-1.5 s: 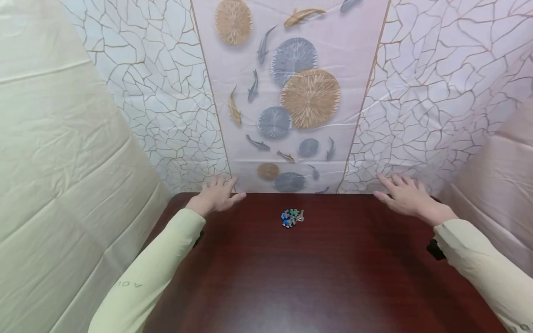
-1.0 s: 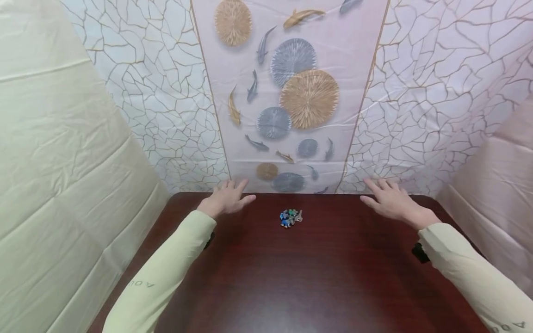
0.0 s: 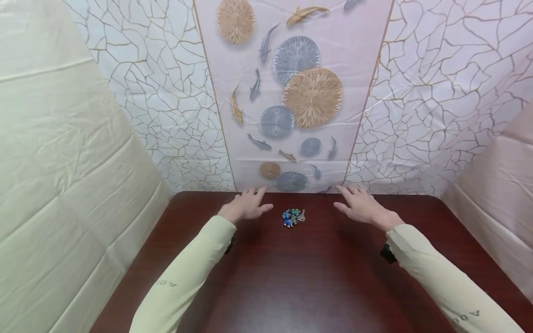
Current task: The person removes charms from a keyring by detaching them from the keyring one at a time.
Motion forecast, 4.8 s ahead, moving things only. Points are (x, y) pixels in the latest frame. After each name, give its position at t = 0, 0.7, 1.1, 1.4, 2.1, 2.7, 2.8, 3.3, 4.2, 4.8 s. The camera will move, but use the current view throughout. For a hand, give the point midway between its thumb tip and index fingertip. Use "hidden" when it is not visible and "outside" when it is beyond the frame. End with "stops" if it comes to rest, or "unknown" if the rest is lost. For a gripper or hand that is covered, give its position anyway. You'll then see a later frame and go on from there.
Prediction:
keyring with colorful charms: (293, 217) (293, 217) (293, 217) (293, 217) (295, 218) (294, 218) (294, 218) (294, 218) (300, 225) (305, 225)
left hand: (275, 195) (288, 203) (293, 209) (293, 213) (296, 217) (296, 218) (295, 219) (295, 219) (302, 218) (305, 216)
right hand: (339, 193) (327, 200) (319, 208) (316, 210) (306, 214) (304, 216) (305, 217) (304, 216) (307, 215) (311, 211)

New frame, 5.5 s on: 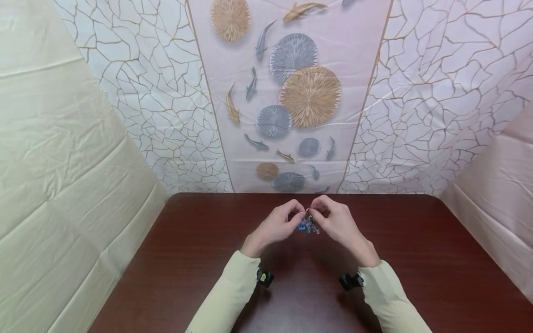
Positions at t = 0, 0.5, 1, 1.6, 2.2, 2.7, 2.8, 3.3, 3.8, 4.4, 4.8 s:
keyring with colorful charms: (308, 223) (308, 225) (306, 226) (314, 229) (315, 233) (314, 235) (314, 236) (308, 238) (305, 237) (304, 235) (302, 233)
right hand: (316, 209) (315, 208) (314, 210) (321, 213) (322, 216) (322, 218) (320, 218) (317, 218) (313, 223) (310, 226) (311, 227)

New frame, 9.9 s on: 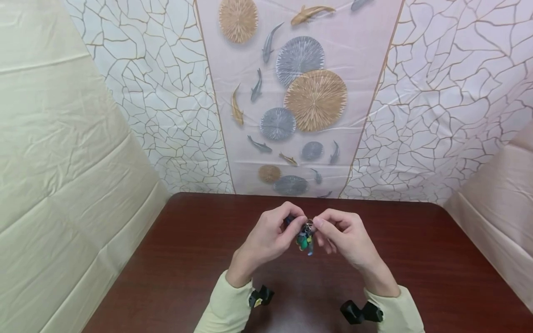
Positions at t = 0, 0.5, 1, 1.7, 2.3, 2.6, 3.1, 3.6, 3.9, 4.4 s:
small blue charm: (289, 220) (291, 221) (288, 219) (289, 230) (265, 233) (253, 239) (243, 242) (239, 246) stops
left hand: (310, 221) (311, 220) (309, 218) (296, 221) (272, 223) (262, 228) (251, 231) (247, 236) (245, 237) (243, 237)

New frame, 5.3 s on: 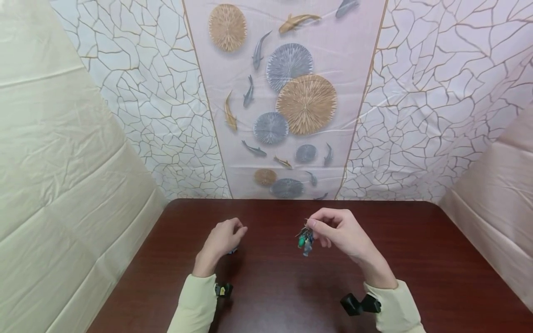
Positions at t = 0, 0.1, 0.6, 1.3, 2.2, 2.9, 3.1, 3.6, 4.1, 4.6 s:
keyring with colorful charms: (306, 240) (304, 241) (304, 240) (303, 235) (307, 237) (307, 236) (308, 240) (304, 246) (302, 241) (300, 250)
left hand: (251, 229) (256, 226) (276, 227) (309, 246) (310, 238) (307, 235) (306, 237) (304, 234) stops

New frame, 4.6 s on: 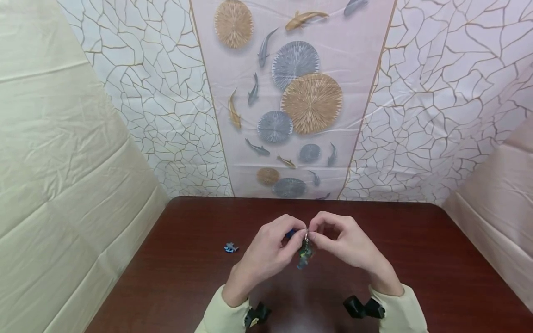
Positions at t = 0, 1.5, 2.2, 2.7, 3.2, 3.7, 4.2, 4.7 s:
left hand: (311, 233) (308, 236) (308, 238) (309, 239) (309, 240) (310, 241) stops

